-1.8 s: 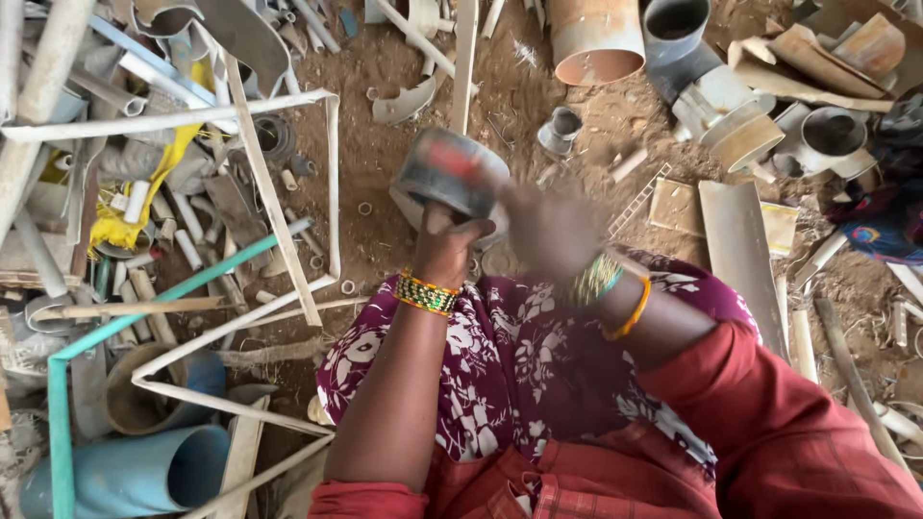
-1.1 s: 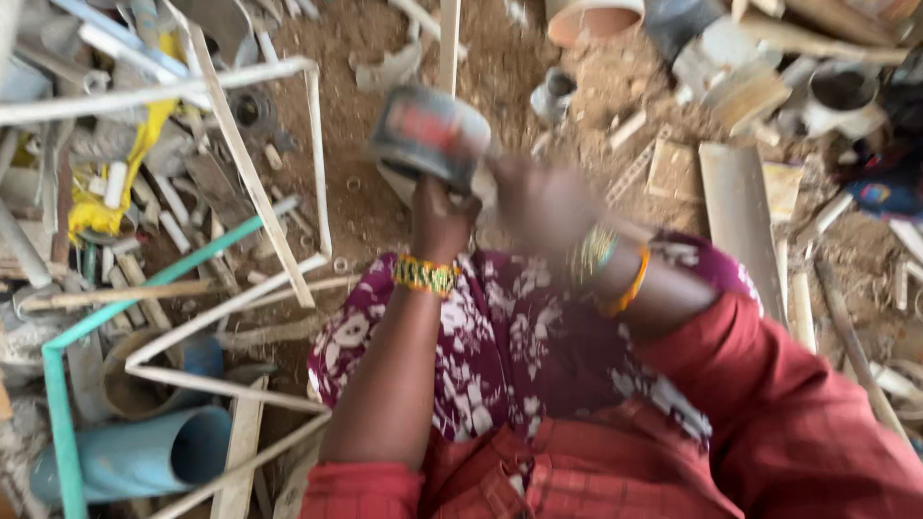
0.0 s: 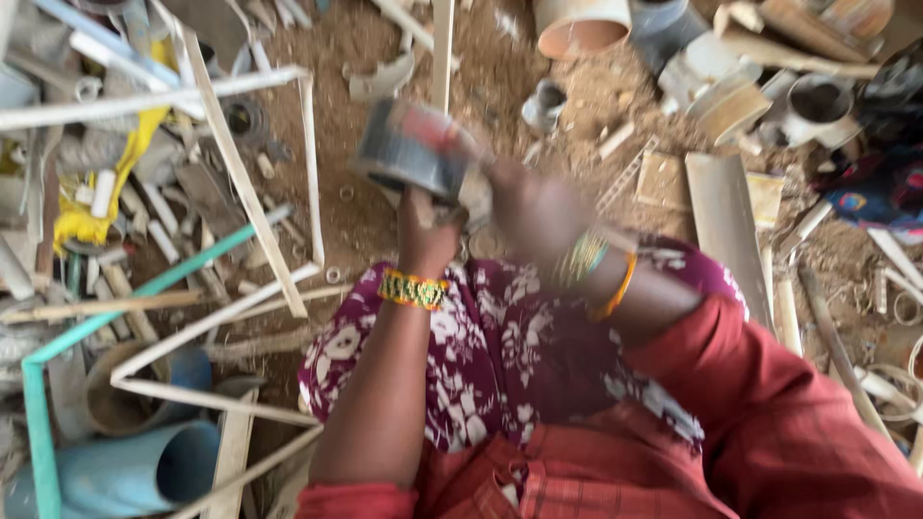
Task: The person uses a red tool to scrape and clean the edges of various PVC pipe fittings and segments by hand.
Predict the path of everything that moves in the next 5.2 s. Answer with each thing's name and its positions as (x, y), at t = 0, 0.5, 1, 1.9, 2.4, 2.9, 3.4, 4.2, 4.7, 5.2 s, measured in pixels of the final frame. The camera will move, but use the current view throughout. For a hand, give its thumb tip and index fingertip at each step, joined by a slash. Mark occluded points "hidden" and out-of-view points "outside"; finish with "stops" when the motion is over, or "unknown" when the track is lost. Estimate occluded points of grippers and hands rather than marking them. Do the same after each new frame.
dark grey PVC pipe fitting: (414, 148) (422, 152) (423, 151) (420, 144) (448, 152) (434, 139) (427, 144) (429, 153) (413, 145) (421, 146)
red scraping knife: (436, 133) (444, 107) (432, 136) (443, 101) (408, 164) (454, 88) (421, 134) (459, 117) (412, 170) (471, 95)
left hand: (469, 202)/(441, 149) (468, 206)/(455, 168) (462, 217)/(451, 172) (459, 204)/(457, 170) (478, 217)/(471, 190) (473, 204)/(460, 172) (466, 204)/(453, 169) (469, 207)/(461, 167) (412, 205)/(419, 162) (430, 193)/(411, 136)
right hand: (501, 180)/(458, 142) (502, 175)/(483, 151) (496, 177)/(472, 142) (492, 166)/(478, 124) (475, 188)/(438, 145) (504, 154)/(498, 146) (493, 161)/(481, 144) (516, 150)/(486, 95) (490, 196)/(457, 157) (510, 153)/(495, 101)

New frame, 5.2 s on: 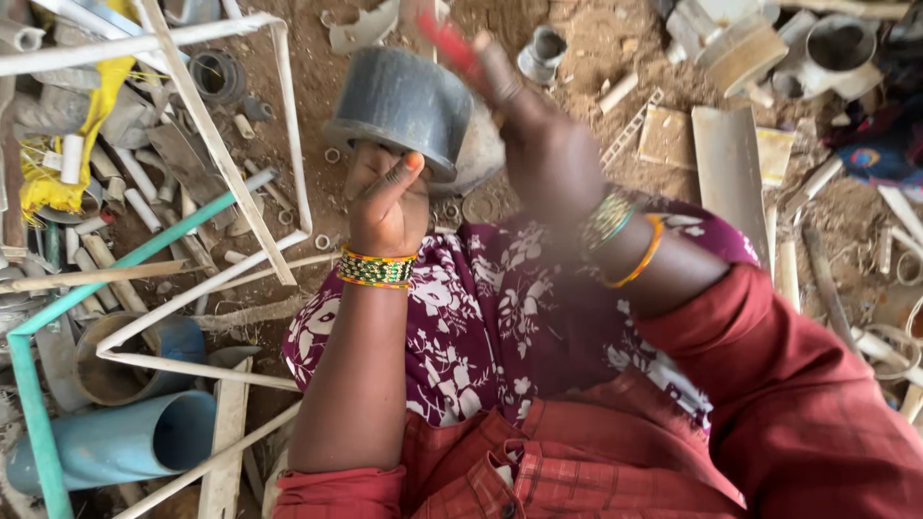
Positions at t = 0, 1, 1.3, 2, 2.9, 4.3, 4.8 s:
dark grey PVC pipe fitting: (402, 110) (394, 98) (392, 98) (443, 111) (405, 99) (421, 80) (414, 93)
red scraping knife: (454, 49) (404, 101) (395, 118) (501, 64) (447, 45) (482, 29) (508, 6)
left hand: (413, 161)/(391, 99) (391, 140)/(378, 93) (375, 137)/(372, 91) (477, 162)/(446, 110) (465, 157)/(426, 109) (472, 160)/(444, 116) (473, 136)/(426, 92)
right hand: (500, 116)/(481, 55) (482, 139)/(440, 95) (474, 154)/(442, 122) (474, 126)/(501, 32) (477, 116)/(458, 65) (511, 74)/(500, 46) (541, 77)/(519, 64)

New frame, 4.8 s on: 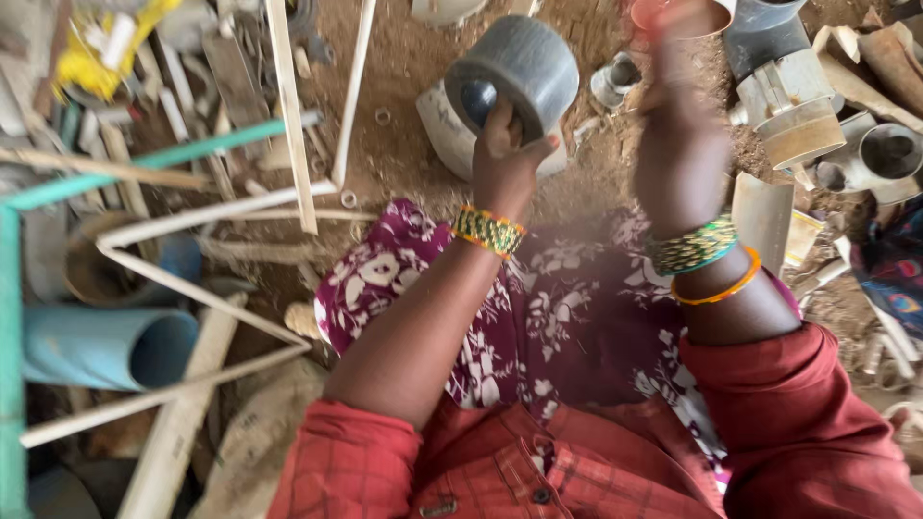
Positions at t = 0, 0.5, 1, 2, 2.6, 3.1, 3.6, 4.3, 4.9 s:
dark grey PVC pipe fitting: (513, 79) (523, 81) (537, 78) (511, 81) (519, 60) (556, 69) (536, 92) (797, 415) outside
red scraping knife: (656, 20) (555, 87) (614, 28) (586, 45) (547, 44) (537, 75) (549, 57) (903, 476) outside
left hand: (558, 137)/(523, 82) (564, 127)/(548, 78) (583, 143)/(565, 84) (585, 97)/(555, 59) (551, 113)/(502, 53) (531, 104)/(511, 62) (478, 134)/(487, 113) (482, 105)/(484, 86) (516, 108)/(517, 83)
right hand: (658, 96)/(648, 77) (591, 145)/(587, 87) (641, 80)/(645, 19) (625, 91)/(611, 54) (587, 108)/(581, 46) (573, 141)/(567, 90) (537, 134)/(553, 95) (879, 506)/(921, 485) outside

